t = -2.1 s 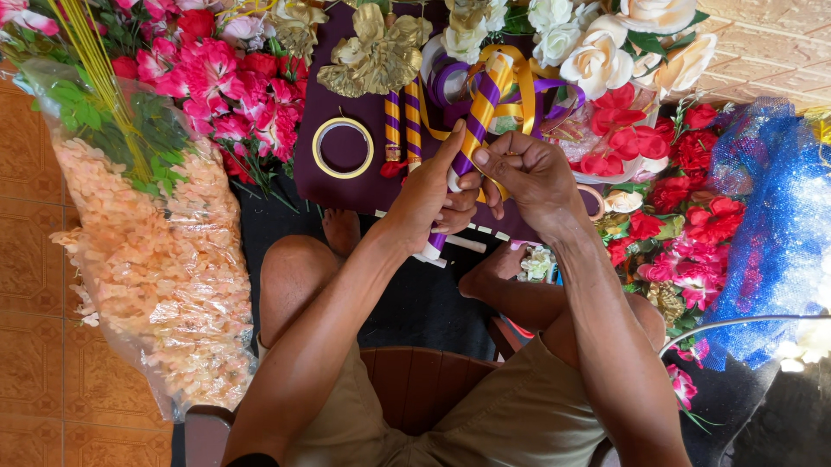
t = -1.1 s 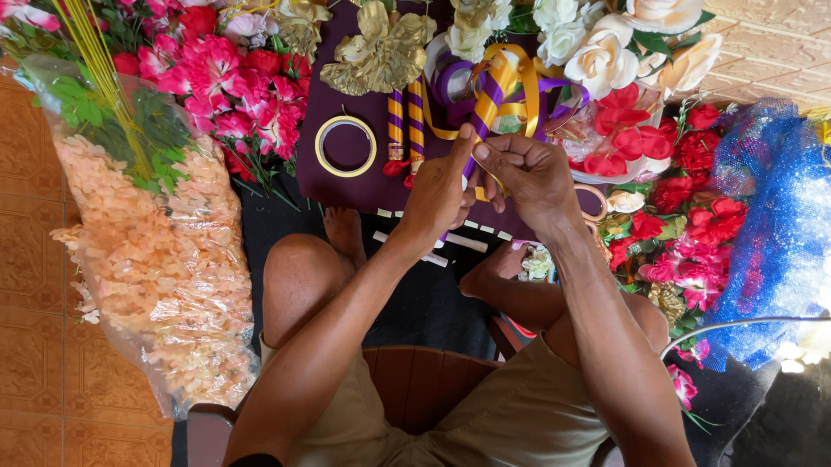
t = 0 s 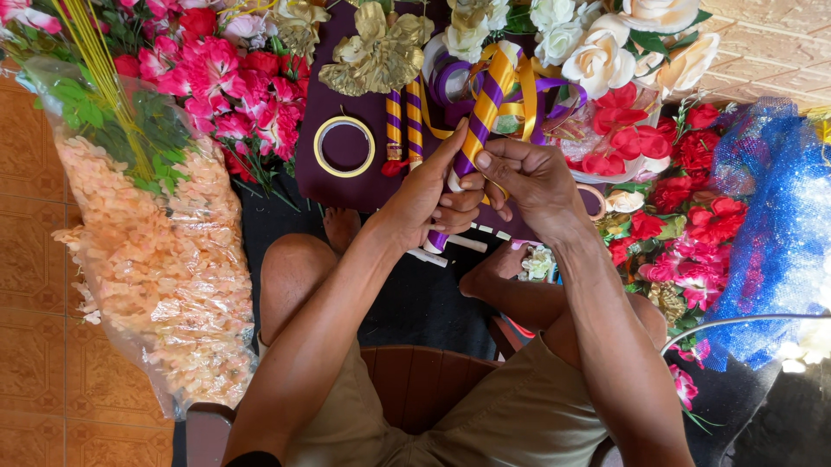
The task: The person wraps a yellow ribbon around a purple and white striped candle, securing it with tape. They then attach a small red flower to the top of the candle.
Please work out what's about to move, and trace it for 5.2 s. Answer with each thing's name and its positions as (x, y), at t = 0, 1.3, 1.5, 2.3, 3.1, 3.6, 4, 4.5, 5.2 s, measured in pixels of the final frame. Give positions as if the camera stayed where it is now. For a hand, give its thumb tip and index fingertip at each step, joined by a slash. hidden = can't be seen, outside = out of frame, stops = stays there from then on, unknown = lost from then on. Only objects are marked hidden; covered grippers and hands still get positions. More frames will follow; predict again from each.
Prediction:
purple and white striped candle: (470, 148) (470, 131) (469, 133) (477, 134) (471, 128) (479, 133) (479, 128) (474, 118) (482, 124)
left hand: (460, 119)/(461, 183) (448, 120)/(458, 175) (451, 117)/(457, 178) (464, 131)/(471, 188) (456, 118)/(462, 178) (464, 119)/(477, 185) (467, 131)/(473, 191) (453, 120)/(462, 177) (466, 120)/(479, 186)

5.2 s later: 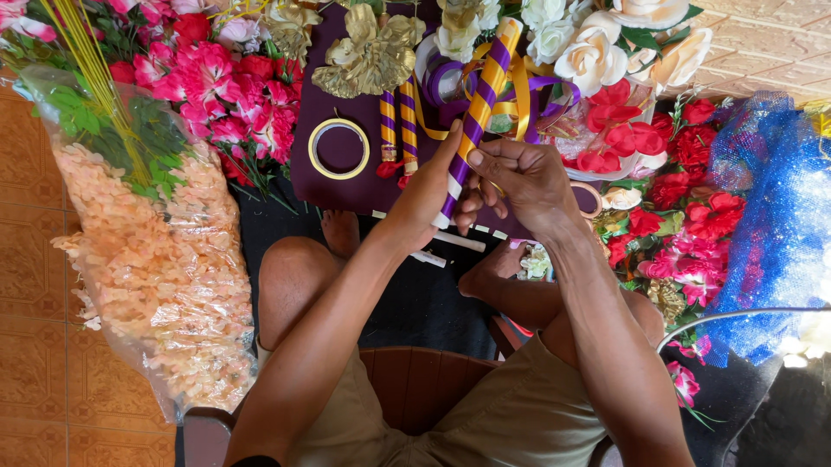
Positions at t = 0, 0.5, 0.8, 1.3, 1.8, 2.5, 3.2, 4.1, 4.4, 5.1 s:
purple and white striped candle: (475, 123) (477, 115) (473, 102) (477, 102) (484, 110) (476, 100) (487, 99) (459, 122) (454, 119) (443, 128)
yellow ribbon strip: (471, 140) (476, 130) (469, 136) (473, 128) (476, 134) (469, 127) (475, 143) (459, 140) (457, 138) (453, 148)
left hand: (459, 119)/(474, 185) (462, 134)/(473, 188) (448, 124)/(461, 179) (453, 119)/(462, 177) (458, 121)/(482, 182) (452, 125)/(464, 180) (460, 123)/(467, 185) (469, 156)/(462, 171) (464, 152)/(465, 165) (473, 175)/(472, 159)
right hand: (470, 157)/(464, 157) (470, 151)/(471, 157) (471, 152)/(474, 161) (472, 151)/(475, 155) (478, 149)/(475, 158) (465, 152)/(470, 162) (474, 157)/(470, 162) (463, 182)/(463, 184) (472, 180)/(473, 180) (476, 186)/(482, 181)

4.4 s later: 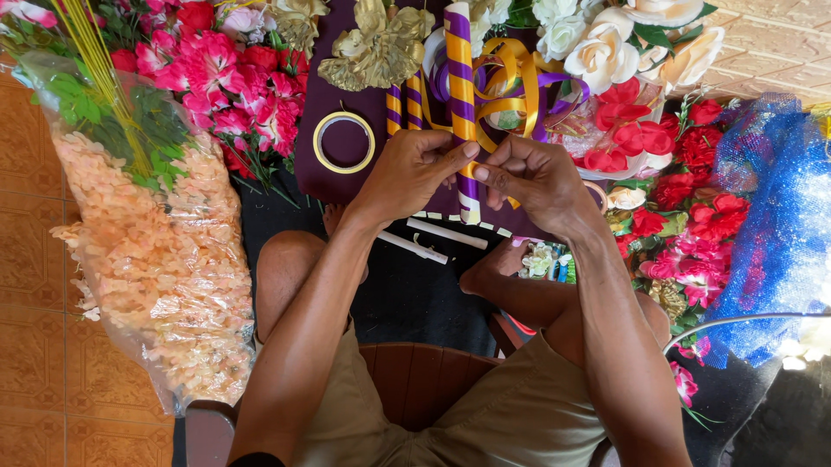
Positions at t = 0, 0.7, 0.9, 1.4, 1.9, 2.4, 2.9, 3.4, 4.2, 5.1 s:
purple and white striped candle: (464, 114) (453, 123) (442, 111) (434, 98) (426, 118) (422, 127) stops
yellow ribbon strip: (466, 134) (462, 143) (488, 161) (481, 138) (511, 135) stops
left hand: (474, 148)/(474, 161) (483, 171)/(481, 154) (478, 159)/(472, 140) (486, 141)/(473, 115) (489, 135)/(483, 126) (477, 134)/(474, 136) (478, 134)/(475, 132) (474, 139)/(472, 129) (482, 143)/(475, 132) (484, 133)/(469, 135)
right hand: (480, 176)/(481, 176) (484, 183)/(490, 178) (493, 142)/(518, 126) (483, 137)/(475, 145) (494, 134)/(500, 141) (495, 138)/(502, 145) (495, 131)/(500, 144) (495, 146)/(499, 147) (495, 141)/(501, 144) (492, 148)/(497, 148)

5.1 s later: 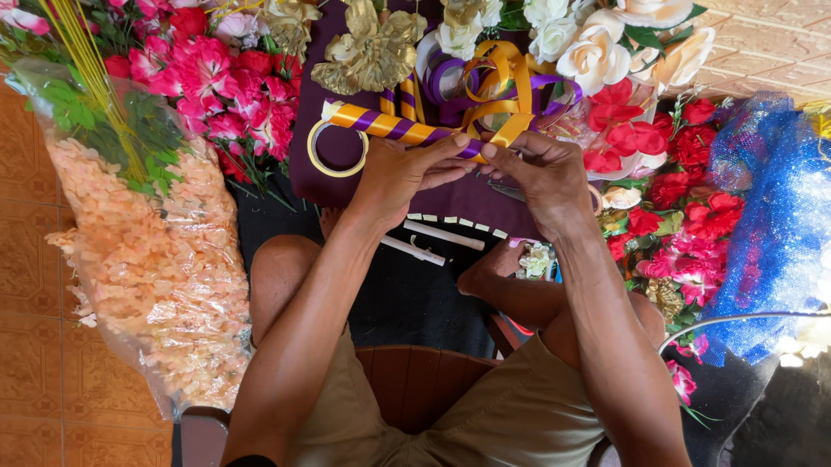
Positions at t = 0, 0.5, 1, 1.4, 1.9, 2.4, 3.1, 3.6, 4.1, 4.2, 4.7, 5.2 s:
purple and white striped candle: (415, 134) (417, 132) (415, 135) (417, 126) (410, 132) (404, 136) (401, 129) (399, 127) (393, 131) stops
yellow ribbon strip: (497, 140) (502, 137) (503, 140) (505, 133) (501, 144) (498, 146) (497, 147) (493, 146) (490, 151) (489, 154) (488, 153) (428, 138)
left hand: (475, 137)/(461, 138) (470, 135)/(459, 141) (470, 147)/(461, 139) (476, 137)/(470, 128) (476, 148)/(465, 138) (465, 153)/(464, 130) (474, 144)/(463, 136) (477, 145)/(468, 126) (466, 149)/(454, 141) (463, 148)/(456, 141) (468, 144)/(466, 130) (475, 154)/(464, 146)
right hand: (485, 151)/(490, 151) (496, 134)/(500, 141) (499, 150)/(505, 154) (494, 134)/(503, 134) (477, 146)/(490, 145) (483, 155)/(488, 160) (481, 156)/(493, 156) (482, 153)/(490, 146) (475, 159)/(484, 147) (475, 164)/(484, 144) (478, 166)/(489, 139) (476, 170)/(484, 150)

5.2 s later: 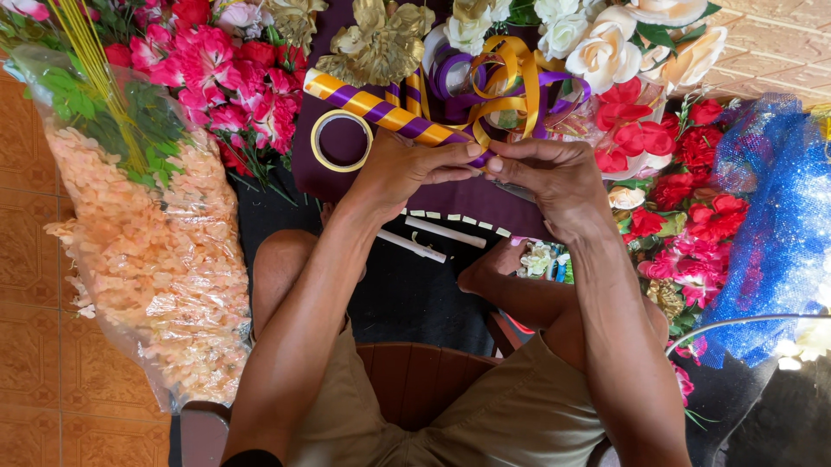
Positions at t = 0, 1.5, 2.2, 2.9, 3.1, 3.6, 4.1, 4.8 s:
purple and white striped candle: (399, 121) (405, 160) (421, 170) (437, 181) (437, 181) (439, 183) (471, 197) (486, 195)
yellow ribbon strip: (435, 135) (425, 166) (435, 178) (449, 187) (449, 187) (449, 188) (480, 202) (494, 201)
left hand: (484, 152)/(473, 143) (478, 184)/(465, 171) (485, 201)/(467, 193) (499, 211)/(489, 203) (500, 211)/(487, 203) (501, 211)/(491, 204) (532, 234)/(518, 222) (549, 235)/(528, 222)
right hand: (483, 167)/(492, 148) (510, 207)/(506, 213) (513, 219)/(518, 227) (506, 227)/(508, 222) (505, 227)/(510, 221) (515, 239)/(531, 234) (505, 229)/(506, 231) (510, 238)/(500, 244)

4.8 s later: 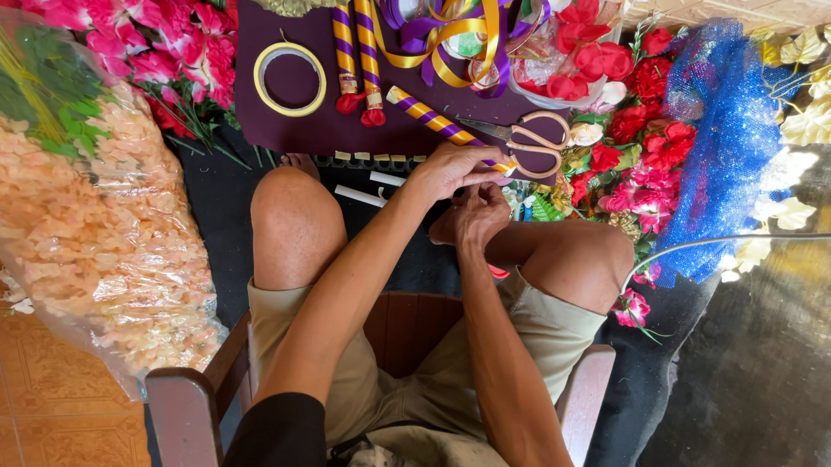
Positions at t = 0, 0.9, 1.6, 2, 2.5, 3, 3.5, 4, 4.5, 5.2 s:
purple and white striped candle: (451, 131) (441, 94) (334, 69) (341, 65) (342, 66) (339, 67) (341, 67) (342, 68) (343, 64) (344, 59)
yellow ribbon strip: (460, 136) (451, 98) (359, 79) (368, 79) (369, 78) (366, 76) (367, 76) (372, 76) (371, 73) (372, 66)
small piece of masking tape: hidden (489, 169) (448, 109) (448, 110) (453, 99) (442, 90) (451, 90) (451, 96) (454, 95) (452, 85)
left hand: (516, 165)/(495, 156) (518, 135)/(507, 118) (428, 113)/(428, 84) (438, 115)/(435, 87) (439, 109)/(442, 83) (424, 96)/(434, 74) (425, 97)/(436, 75) (436, 98)/(426, 65) (430, 92)/(427, 63) (446, 92)/(429, 59)
right hand: (477, 179)/(468, 186) (492, 173)/(492, 179) (460, 106)/(457, 106) (459, 115)/(457, 109) (456, 115)/(460, 94) (452, 98)/(448, 86) (447, 112)/(445, 88) (452, 81)/(442, 101) (451, 81)/(448, 94) (468, 69)/(456, 91)

